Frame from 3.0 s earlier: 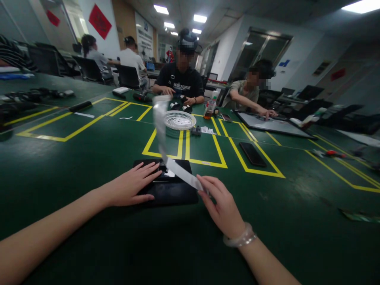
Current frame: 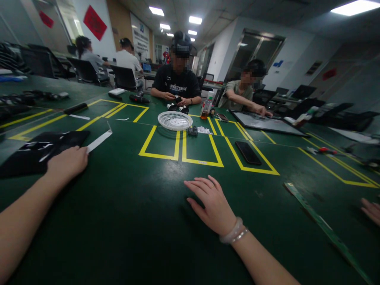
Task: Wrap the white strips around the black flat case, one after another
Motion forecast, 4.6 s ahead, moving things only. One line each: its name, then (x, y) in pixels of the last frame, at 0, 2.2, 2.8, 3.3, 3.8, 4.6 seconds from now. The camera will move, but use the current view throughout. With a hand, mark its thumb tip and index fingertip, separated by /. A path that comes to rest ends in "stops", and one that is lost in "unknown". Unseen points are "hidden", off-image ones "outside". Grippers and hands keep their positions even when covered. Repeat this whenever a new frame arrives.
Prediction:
black flat case: (43, 152) (93, 151) (167, 196) (165, 193) stops
white flat strip: (95, 143) (241, 155) (239, 161) (160, 201) (165, 209) (162, 204)
left hand: (93, 151)/(88, 153) (99, 152)/(90, 143) (153, 205)/(168, 182) (150, 240)/(159, 231) (156, 215)/(161, 208) (158, 212)/(171, 188)
right hand: (191, 198)/(184, 183) (241, 167)/(233, 164) (234, 169)/(231, 158) (186, 208)/(178, 193) (182, 216)/(179, 205) (186, 206)/(182, 198)

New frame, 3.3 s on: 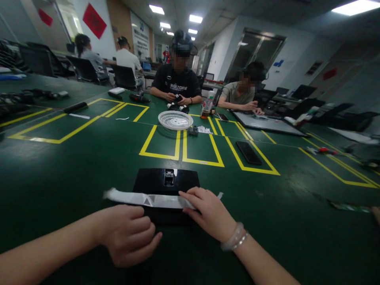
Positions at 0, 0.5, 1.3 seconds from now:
white flat strip: (161, 201) (166, 210) (163, 204)
left hand: (152, 240)/(161, 232) (157, 215)/(162, 208) (159, 212)/(172, 188)
right hand: (187, 208)/(179, 193) (183, 216)/(180, 205) (187, 207)/(183, 198)

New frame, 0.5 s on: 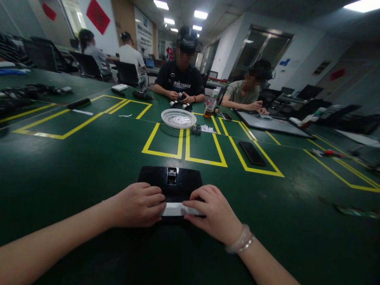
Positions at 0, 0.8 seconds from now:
left hand: (160, 214)/(164, 207) (162, 212)/(175, 187)
right hand: (186, 216)/(183, 205) (190, 207)/(187, 198)

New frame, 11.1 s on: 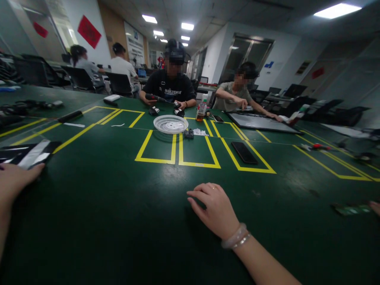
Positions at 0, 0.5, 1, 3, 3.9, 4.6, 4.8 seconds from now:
black flat case: hidden (18, 155) (18, 155) hidden (161, 186) stops
white flat strip: hidden hidden hidden (208, 173) (158, 194) (163, 193) (164, 194)
right hand: (191, 199)/(188, 195) (191, 199)/(187, 196) (191, 200)/(186, 197) (208, 176)/(202, 171) (186, 200)/(179, 188) (179, 213)/(178, 193) (186, 202)/(184, 179)

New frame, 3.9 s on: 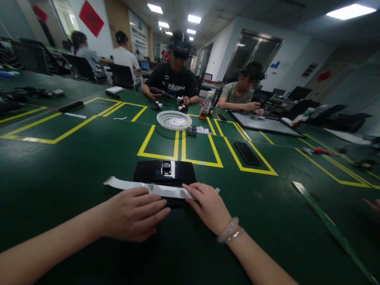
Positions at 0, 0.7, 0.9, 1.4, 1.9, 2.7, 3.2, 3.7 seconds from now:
black flat case: (164, 181) (164, 181) (165, 183) (165, 183) (144, 158) (88, 151) (22, 143) (22, 143)
white flat strip: (160, 190) (166, 190) (167, 190) (166, 191) (144, 165) hidden hidden hidden
left hand: (153, 226)/(170, 210) (157, 216)/(167, 193) (155, 211)/(166, 180) (154, 208)/(165, 180) (139, 178)/(141, 158) unknown
right hand: (189, 197)/(182, 185) (182, 211)/(181, 190) (189, 200)/(189, 176) (194, 194)/(193, 173) (193, 196)/(190, 178) (192, 198)/(189, 180) stops

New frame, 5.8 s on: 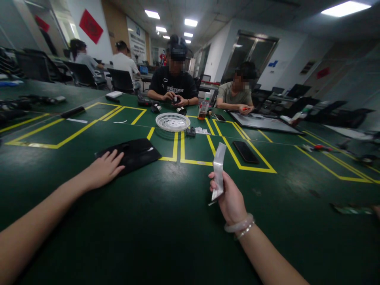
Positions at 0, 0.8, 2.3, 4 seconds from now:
white flat strip: (218, 172) (153, 178) (164, 191) hidden
right hand: (222, 169)/(212, 174) (188, 192)/(185, 178) unknown

